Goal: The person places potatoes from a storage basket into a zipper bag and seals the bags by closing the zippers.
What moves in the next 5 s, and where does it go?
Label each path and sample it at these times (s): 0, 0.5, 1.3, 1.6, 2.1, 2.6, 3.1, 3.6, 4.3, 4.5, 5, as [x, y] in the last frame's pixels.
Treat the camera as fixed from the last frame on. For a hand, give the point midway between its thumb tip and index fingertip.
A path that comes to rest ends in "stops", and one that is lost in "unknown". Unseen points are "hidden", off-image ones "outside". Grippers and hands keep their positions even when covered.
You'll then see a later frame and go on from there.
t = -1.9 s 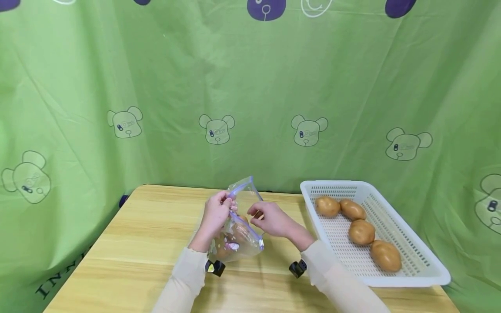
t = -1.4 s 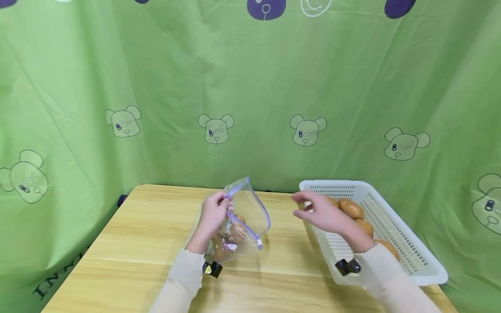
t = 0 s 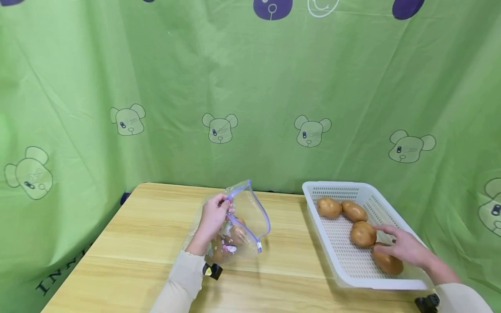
large oblong potato: [387, 259] [388, 261] [388, 264] [385, 263] [384, 262] [381, 252] [376, 235] [351, 224] [323, 215] [311, 213] [284, 212]
right hand: [383, 235] [383, 239] [383, 247] [384, 253] [385, 251] [382, 245] [380, 229] [354, 218] [329, 211] [318, 209] [291, 208]

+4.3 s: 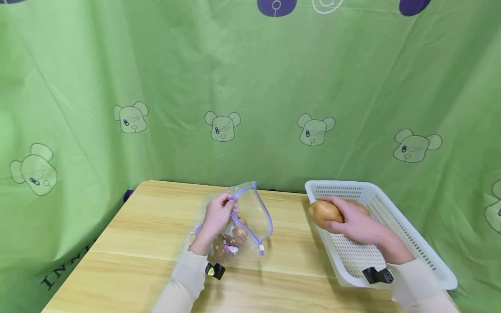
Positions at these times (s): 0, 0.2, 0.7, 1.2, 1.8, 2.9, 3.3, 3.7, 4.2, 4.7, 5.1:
large oblong potato: [326, 215] [314, 212] [286, 211] [267, 212] [258, 214] [253, 209] [251, 206] [249, 205] hidden hidden hidden
left hand: [248, 201] [248, 201] [250, 201] [251, 201] [252, 200] [254, 197] stops
right hand: [332, 210] [320, 208] [294, 207] [275, 209] [269, 206] [265, 207] [262, 204] [261, 203] [261, 206] [274, 202] [308, 192]

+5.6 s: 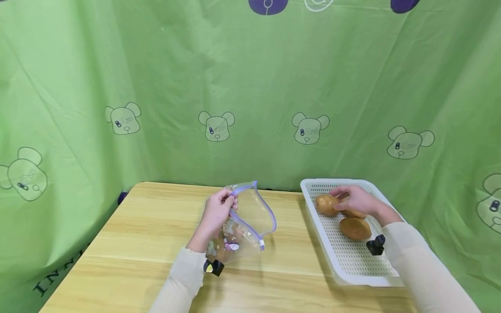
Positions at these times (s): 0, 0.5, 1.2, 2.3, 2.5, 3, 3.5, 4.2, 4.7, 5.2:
plump oval potato: [355, 229] [356, 229] [351, 231] [347, 228] [345, 227] [344, 224] [340, 208] [328, 198] [311, 198] [287, 202]
right hand: [341, 200] [354, 216] [355, 220] [351, 221] [352, 223] [351, 221] [347, 208] [336, 194] [321, 196] [298, 200]

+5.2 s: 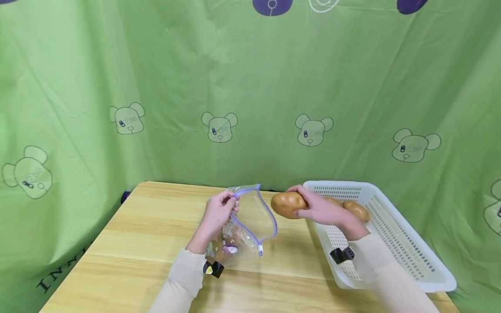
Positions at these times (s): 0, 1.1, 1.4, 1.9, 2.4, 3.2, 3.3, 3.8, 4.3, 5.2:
plump oval potato: [289, 204] [257, 227] [253, 230] [247, 239] [241, 243] stops
right hand: [301, 202] [265, 226] [261, 227] [260, 231] [268, 221] [323, 190] [327, 190] [337, 193] [340, 199] [335, 204]

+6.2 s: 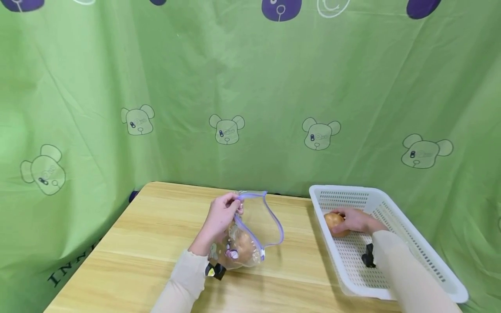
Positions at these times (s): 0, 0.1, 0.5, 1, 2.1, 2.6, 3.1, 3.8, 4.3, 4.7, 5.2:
rounded potato: [337, 223] [337, 224] [340, 219] [337, 209] [297, 209] [282, 217] [270, 224] [266, 228] [262, 230] stops
right hand: [341, 221] [342, 222] [347, 217] [344, 205] [303, 207] [288, 217] [277, 221] [274, 225] stops

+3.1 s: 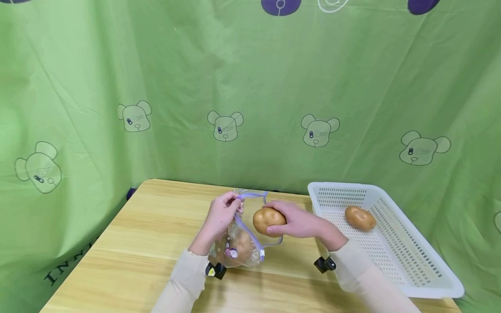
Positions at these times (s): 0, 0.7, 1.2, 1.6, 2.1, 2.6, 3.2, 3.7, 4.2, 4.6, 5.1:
rounded potato: [269, 222] [265, 225] [261, 227] [260, 229] [259, 229] [257, 225] [256, 223] [254, 221] [252, 219] [248, 218] [243, 218]
right hand: [276, 218] [273, 223] [268, 224] [267, 225] [270, 225] [270, 219] [267, 218] stops

